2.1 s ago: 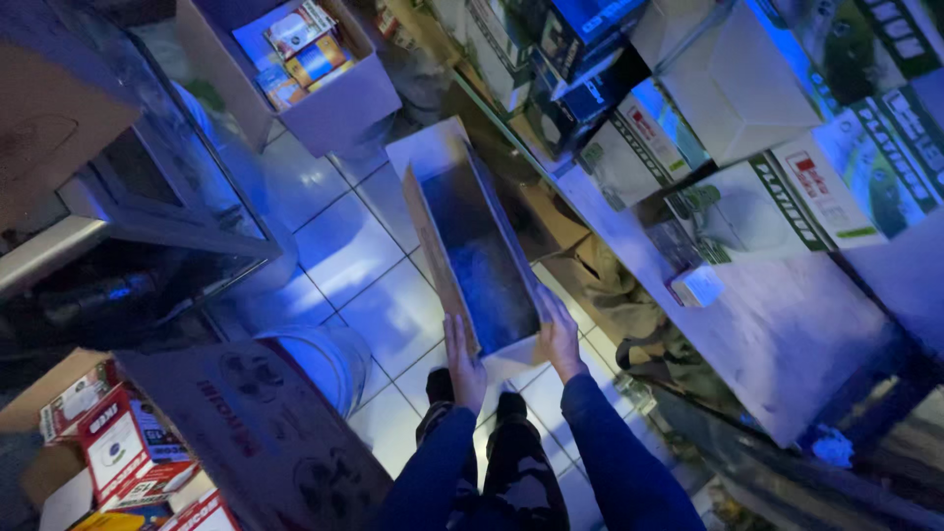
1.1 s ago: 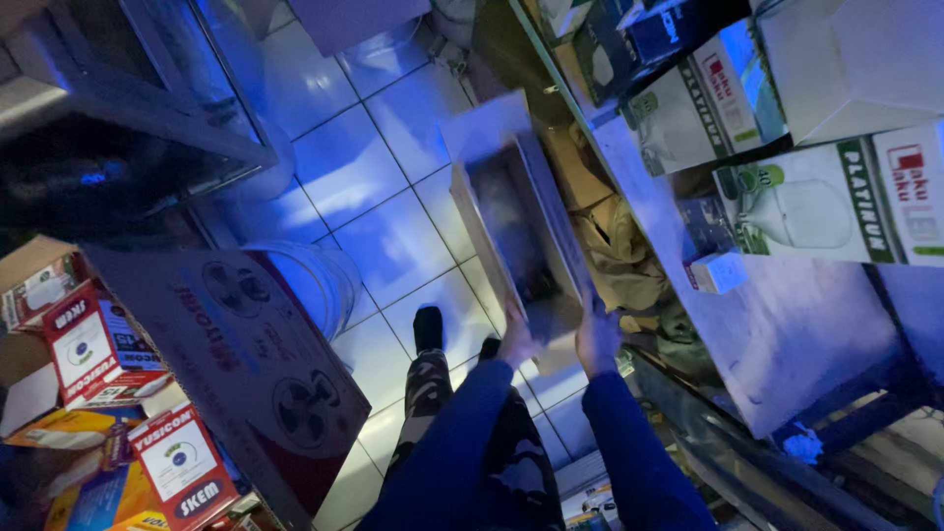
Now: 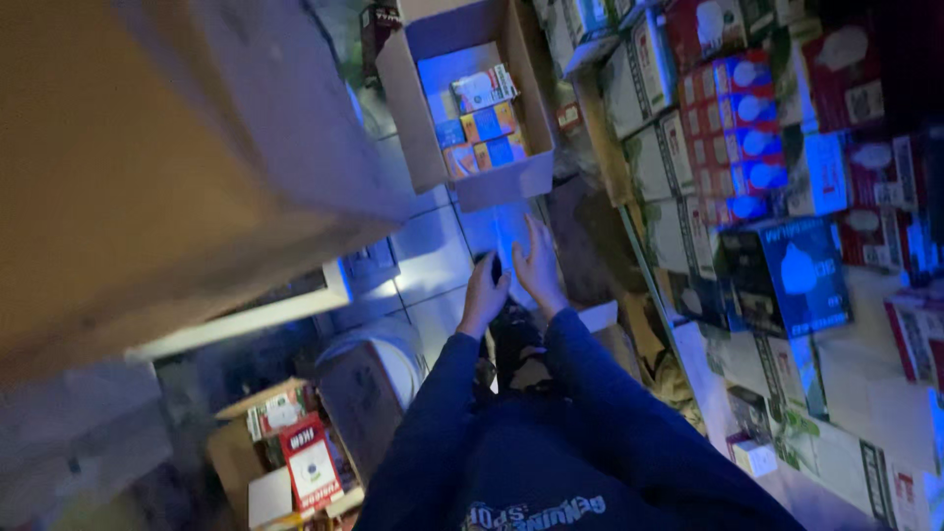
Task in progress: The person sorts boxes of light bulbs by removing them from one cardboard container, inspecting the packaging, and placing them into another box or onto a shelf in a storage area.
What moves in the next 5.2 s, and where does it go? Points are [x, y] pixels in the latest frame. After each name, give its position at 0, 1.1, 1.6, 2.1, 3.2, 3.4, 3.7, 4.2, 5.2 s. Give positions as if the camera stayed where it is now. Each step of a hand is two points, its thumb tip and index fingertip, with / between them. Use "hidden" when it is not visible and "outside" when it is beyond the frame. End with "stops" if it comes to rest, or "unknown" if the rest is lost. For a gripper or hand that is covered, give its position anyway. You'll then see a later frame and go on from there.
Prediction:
red Yusicom bulb box: [484, 89] [465, 114] [459, 108] outside outside [777, 4] outside outside outside
left hand: [509, 274]/[492, 250] [461, 115]/[440, 102] [458, 109]/[425, 102] [423, 0]/[419, 18] outside outside outside outside outside
right hand: [517, 245]/[529, 216] [466, 117]/[495, 86] [465, 103]/[486, 84] outside [833, 83]/outside [878, 151]/[924, 49] outside outside outside

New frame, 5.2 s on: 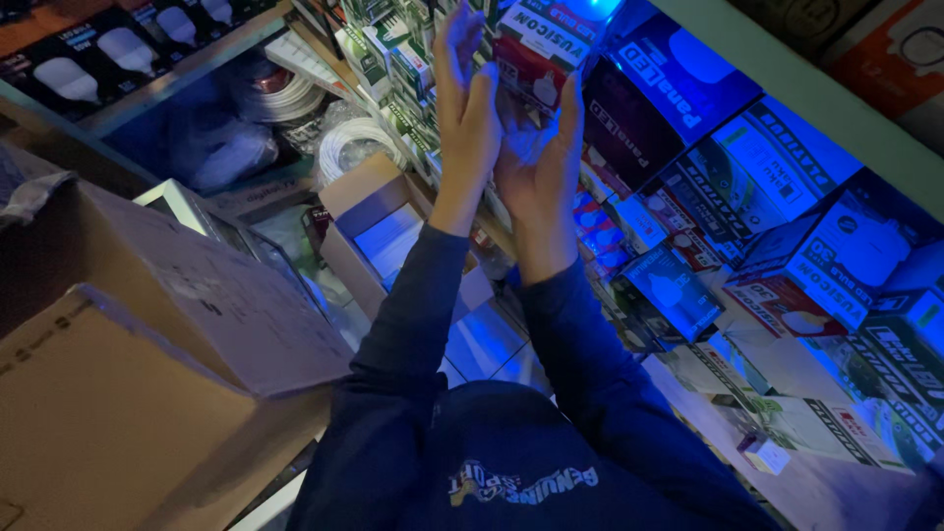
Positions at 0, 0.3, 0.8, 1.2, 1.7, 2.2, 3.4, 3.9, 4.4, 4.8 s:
red Yusicom bulb box: [543, 52] [547, 43] [556, 35] [576, 16] hidden hidden hidden hidden hidden hidden
orange Volto bulb box: [417, 279] [417, 279] [417, 279] [417, 279] [417, 279] [417, 279] [417, 318] [415, 303] [406, 304] [394, 286]
orange Volto bulb box: hidden hidden hidden hidden hidden hidden [373, 316] [374, 305] [374, 308] [367, 296]
left hand: [495, 64]/[468, 14] [506, 41]/[496, 4] [524, 45]/outside [564, 62]/[548, 10] [528, 136]/[516, 90] [373, 251]/[369, 244] [397, 315]/[366, 326] [394, 305]/[369, 314] [397, 317]/[367, 316] [392, 308]/[359, 303]
right hand: [572, 87]/[541, 59] [568, 84]/[540, 52] [574, 85]/[550, 56] [583, 87]/[555, 61] [553, 153]/[535, 110] [417, 241]/[413, 233] [414, 317]/[426, 294] [416, 298]/[423, 278] [417, 292]/[410, 284] [405, 299]/[399, 273]

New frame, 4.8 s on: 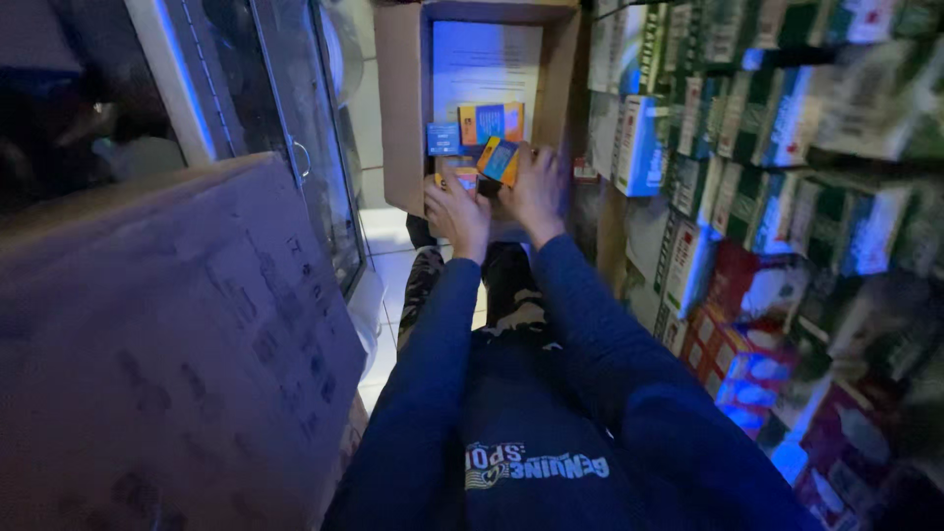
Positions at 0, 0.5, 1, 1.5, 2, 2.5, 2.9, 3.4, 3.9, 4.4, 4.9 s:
orange Volto bulb box: [503, 159] [588, 191] outside outside outside outside outside hidden hidden hidden hidden
orange Volto bulb box: [459, 176] [498, 182] [575, 376] outside outside outside outside outside outside outside outside
left hand: [479, 196]/[437, 161] [515, 226]/[458, 193] [580, 426]/[506, 390] outside outside outside outside outside outside outside outside
right hand: [505, 192]/[525, 145] [579, 203]/[632, 193] [654, 438]/[701, 380] outside outside outside outside outside outside outside outside

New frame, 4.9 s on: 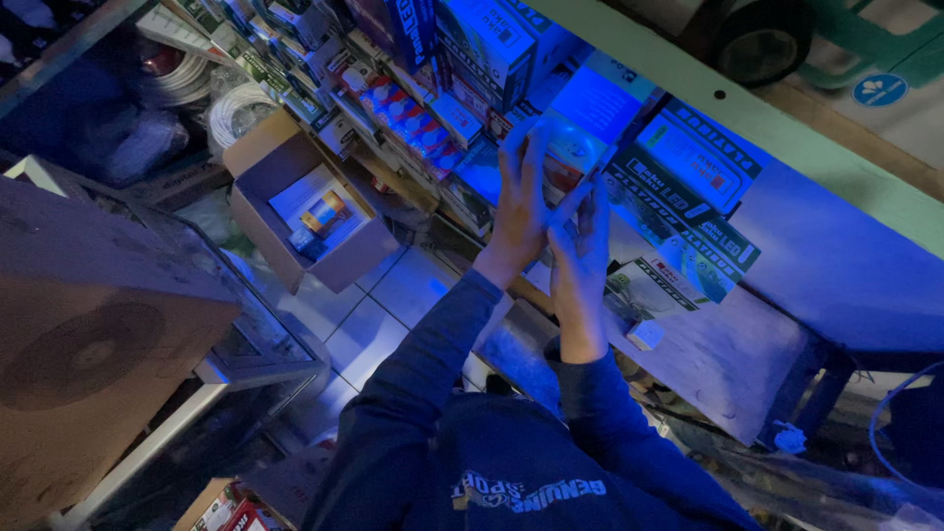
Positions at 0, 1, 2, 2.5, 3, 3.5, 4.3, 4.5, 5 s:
orange Volto bulb box: [593, 118] [588, 121] [590, 120] [581, 116] [597, 104] [617, 94] [631, 92] stops
left hand: [581, 187]/[540, 126] [576, 192]/[526, 129] [580, 189]/[521, 131] [574, 185]/[514, 126] [589, 171]/[532, 108] [601, 160]/[542, 97] [602, 165]/[551, 107] [540, 202]/[493, 155] [313, 288]/[284, 259]
right hand: [554, 229]/[597, 179] [592, 146]/[652, 91] [591, 173]/[652, 87] [594, 162]/[648, 92] [598, 162]/[661, 75] [591, 185]/[646, 97] [584, 225]/[606, 186] [538, 245]/[551, 213] [296, 292]/[288, 267]

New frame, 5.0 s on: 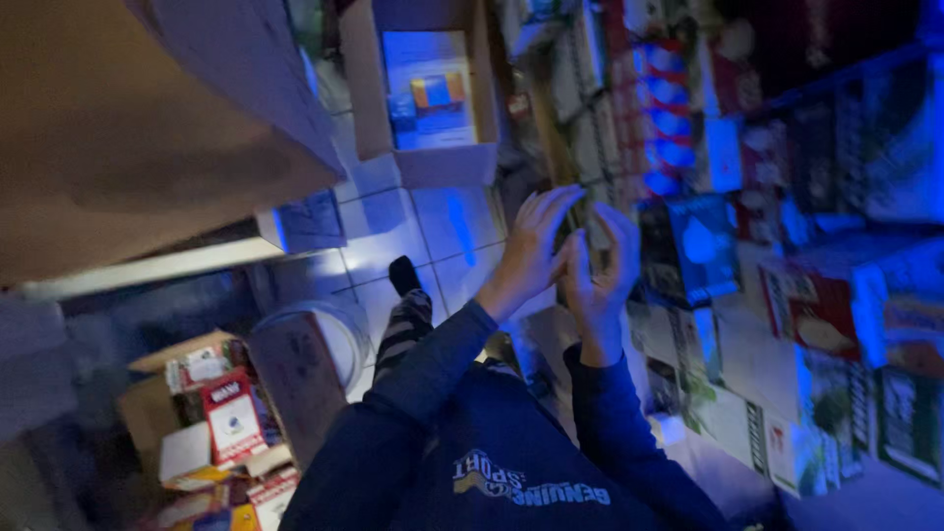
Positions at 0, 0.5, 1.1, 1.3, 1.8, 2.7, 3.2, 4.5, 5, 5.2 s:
orange Volto bulb box: [437, 91] [437, 91] [437, 91] [437, 91] [440, 168] [521, 94] [554, 158] [728, 372] outside outside
small blue bulb box: [403, 112] [403, 112] [403, 112] [400, 175] [401, 171] [447, 99] [500, 118] [648, 298] [799, 398] [850, 416]
left hand: [579, 235]/[577, 189] [432, 144]/[425, 119] [407, 128]/[397, 108] [402, 136]/[397, 120] [400, 135]/[394, 119] [457, 64]/[414, 43] [523, 130]/[483, 97] [714, 409]/[667, 351] outside/[881, 492] outside
right hand: [580, 236]/[598, 210] [416, 125]/[418, 96] [438, 129]/[445, 96] [436, 138]/[438, 100] [441, 135]/[446, 115] [500, 85]/[544, 65] [569, 187]/[600, 143] [755, 480]/[773, 434] outside outside

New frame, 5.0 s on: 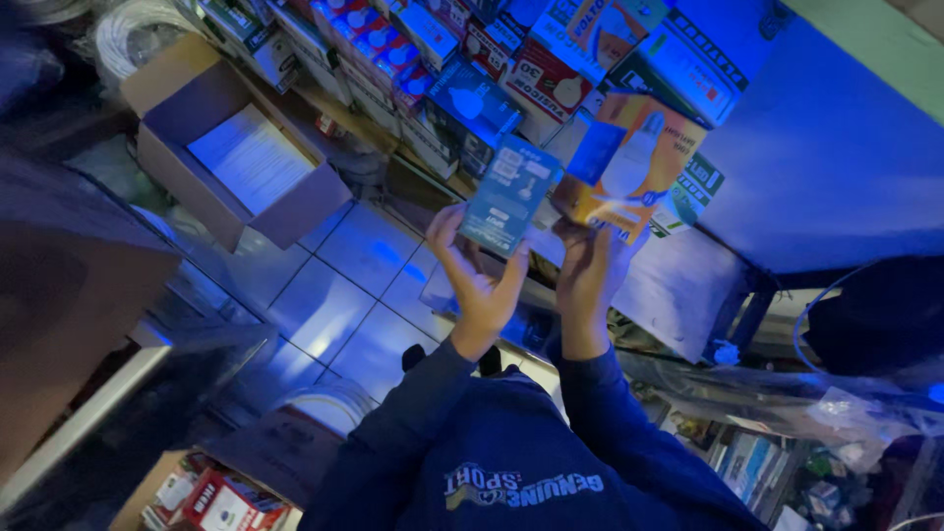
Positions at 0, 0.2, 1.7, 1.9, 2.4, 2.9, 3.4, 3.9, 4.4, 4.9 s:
orange Volto bulb box: [631, 165] [664, 143] [645, 174] stops
small blue bulb box: [510, 195] [549, 180] [616, 190] [626, 190] [694, 124] [681, 142] [681, 142] [681, 142] [681, 142] hidden
left hand: [522, 246]/[464, 211] [562, 233]/[507, 196] [636, 227]/[593, 194] [651, 226]/[603, 192] [702, 172]/[667, 113] [698, 159]/[659, 110] [586, 214]/[571, 186] [379, 277]/[362, 259] [225, 338]/[205, 321] [181, 398]/[139, 383]
right hand: [609, 232]/[636, 203] [638, 204]/[661, 180] [666, 217]/[674, 195] [668, 224]/[662, 191] [689, 186]/[713, 154] [683, 193]/[714, 155] [596, 234]/[598, 202] [396, 287]/[391, 258] [240, 343]/[238, 319] [183, 390]/[172, 375]

